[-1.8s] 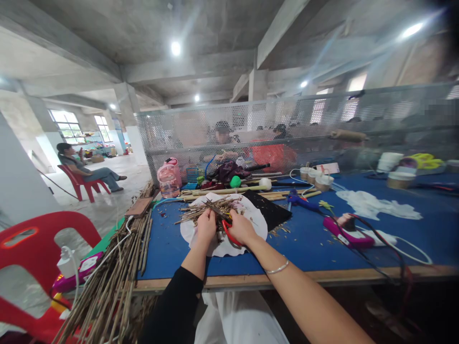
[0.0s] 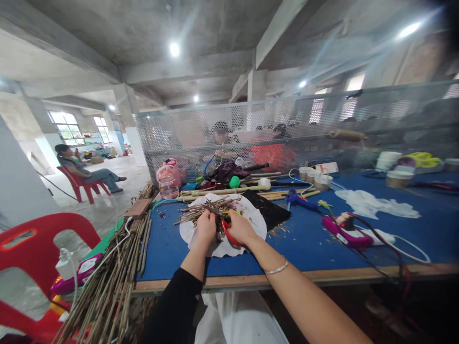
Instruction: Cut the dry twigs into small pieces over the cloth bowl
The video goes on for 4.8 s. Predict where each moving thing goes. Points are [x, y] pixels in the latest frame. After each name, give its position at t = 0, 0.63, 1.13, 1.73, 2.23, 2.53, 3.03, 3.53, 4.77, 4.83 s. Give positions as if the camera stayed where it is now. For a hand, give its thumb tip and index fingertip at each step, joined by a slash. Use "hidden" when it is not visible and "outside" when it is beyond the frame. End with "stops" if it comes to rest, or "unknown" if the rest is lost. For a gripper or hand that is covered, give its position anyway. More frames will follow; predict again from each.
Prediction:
red and yellow scissors: [227, 227] [227, 228] [227, 227] [227, 227] [227, 226] [227, 227] [227, 228] [227, 227] [251, 215] [251, 214]
small bunch of dry twigs: [217, 212] [216, 212] [216, 212] [217, 212] [216, 212] [216, 212] [216, 212] [216, 212] [198, 218] [206, 219]
right hand: [228, 225]/[228, 219] [229, 226]/[229, 220] [231, 227]/[229, 220] [226, 221]/[230, 218] [227, 223]/[228, 218] [226, 224]/[227, 219] [226, 225]/[228, 221] [230, 226]/[230, 222] [243, 209]/[250, 212] [243, 209]/[250, 212]

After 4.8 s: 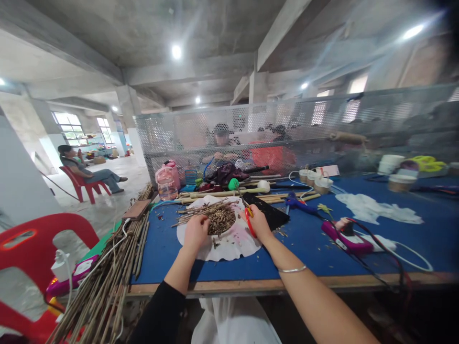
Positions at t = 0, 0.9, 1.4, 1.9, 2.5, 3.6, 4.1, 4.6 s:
red and yellow scissors: [248, 218] [243, 220] [243, 233] [242, 235] [240, 243] stops
left hand: [208, 223]/[208, 221] [205, 208]/[205, 209] [210, 215]/[212, 213] [214, 221]/[216, 218] [211, 215]/[210, 214] [213, 217]/[207, 212] [218, 221]/[210, 217] [216, 221]/[211, 218]
right hand: [240, 213]/[248, 215] [233, 218]/[240, 222] [228, 220]/[237, 241] [227, 221]/[239, 237] [229, 219]/[236, 250] [231, 223]/[241, 247] stops

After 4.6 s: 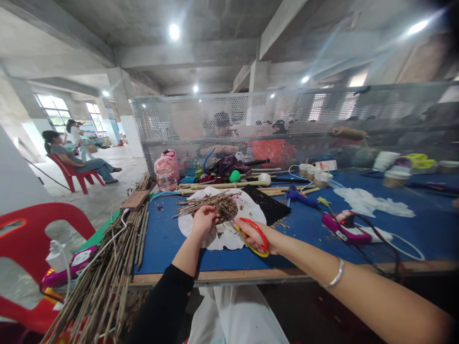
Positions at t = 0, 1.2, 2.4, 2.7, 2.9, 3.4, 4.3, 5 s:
left hand: [220, 212]/[214, 209] [219, 207]/[218, 213] [214, 211]/[212, 203] [211, 205]/[211, 203] [211, 204]/[214, 207] [207, 203]/[207, 203] [217, 206]/[216, 208] [220, 209]/[218, 208]
right hand: [234, 217]/[245, 235] [236, 214]/[244, 238] [241, 210]/[244, 233] [241, 213]/[243, 238] [240, 215]/[243, 240] [237, 216]/[240, 241] [233, 217]/[238, 244] [235, 217]/[237, 244]

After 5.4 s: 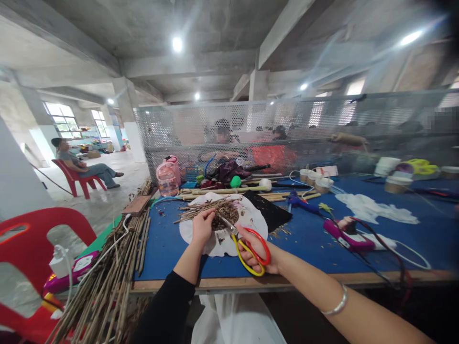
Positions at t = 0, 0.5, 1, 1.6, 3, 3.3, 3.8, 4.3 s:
red and yellow scissors: [245, 244] [247, 213] [248, 207] [241, 209] [247, 211] [259, 230] [256, 235] [250, 234]
left hand: [215, 213]/[216, 210] [216, 206]/[215, 203] [217, 205]/[218, 203] [209, 208]/[214, 200] [201, 203]/[203, 200] [196, 201]/[199, 199] stops
right hand: [237, 225]/[242, 248] [245, 216]/[244, 213] [242, 207]/[243, 207] [236, 211]/[237, 210] [242, 201]/[242, 212] [255, 211]/[251, 238] [252, 213]/[249, 240] [244, 214]/[246, 238]

